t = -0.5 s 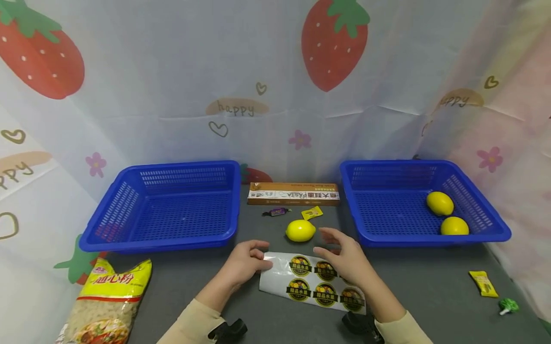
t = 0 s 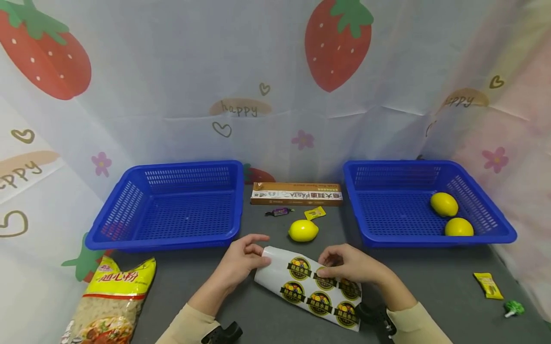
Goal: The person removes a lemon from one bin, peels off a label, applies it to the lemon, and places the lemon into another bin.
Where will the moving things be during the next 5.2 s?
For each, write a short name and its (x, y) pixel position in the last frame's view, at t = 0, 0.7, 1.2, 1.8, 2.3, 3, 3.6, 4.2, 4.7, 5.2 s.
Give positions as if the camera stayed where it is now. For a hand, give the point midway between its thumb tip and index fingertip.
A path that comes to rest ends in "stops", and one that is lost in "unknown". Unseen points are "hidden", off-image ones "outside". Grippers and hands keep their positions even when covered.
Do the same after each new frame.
round black and gold sticker: (299, 269) (296, 264) (293, 265) (293, 264) (288, 259) (281, 252) (275, 249) (276, 244) (274, 244) (281, 243)
left hand: (267, 243) (273, 245) (294, 264) (292, 262) (286, 256) (275, 240) (271, 244) (272, 239) (274, 239) (279, 239)
right hand: (313, 262) (306, 269) (302, 269) (300, 268) (301, 269) (299, 258) (303, 240) (291, 227) (293, 221) (297, 224)

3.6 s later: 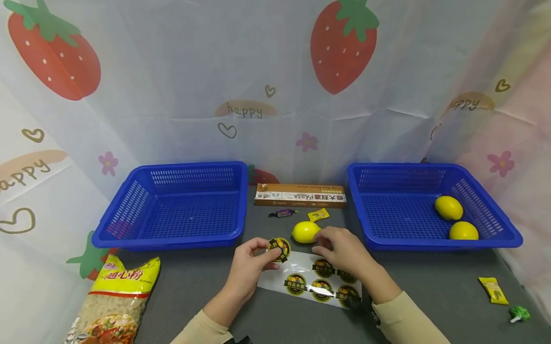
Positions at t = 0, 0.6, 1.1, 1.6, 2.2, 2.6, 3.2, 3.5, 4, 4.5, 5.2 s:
yellow lemon: (306, 232) (305, 233) (304, 231) (304, 238) (303, 242) (302, 242) (300, 245) (298, 245) (300, 244) (302, 244) (303, 247)
round black and gold sticker: (279, 249) (280, 244) (277, 245) (284, 244) (285, 244) (284, 243) (283, 245) (285, 245) (291, 246) (296, 247) (300, 249)
left hand: (275, 245) (276, 240) (277, 240) (283, 240) (286, 238) stops
right hand: (307, 241) (295, 228) (297, 222) (301, 225) (299, 228) (298, 228) (297, 229) (297, 230) (299, 230) (299, 233) (302, 234)

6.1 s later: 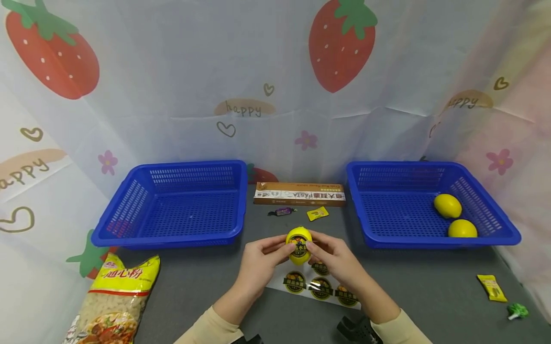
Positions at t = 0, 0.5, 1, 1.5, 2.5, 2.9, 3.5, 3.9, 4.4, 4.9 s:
yellow lemon: (299, 246) (300, 249) (302, 251) (303, 252) (310, 248) (332, 241) (378, 218) (389, 211) (421, 197) (421, 197)
round black and gold sticker: (298, 247) (301, 252) (303, 252) (304, 253) (313, 246) (336, 237) (385, 212) (395, 206) hidden hidden
left hand: (289, 235) (289, 237) (289, 237) (293, 240) (300, 238) (321, 229) (365, 210) (373, 202) (356, 200) unknown
right hand: (299, 231) (297, 238) (301, 238) (305, 239) (433, 214) (500, 226) (489, 224) stops

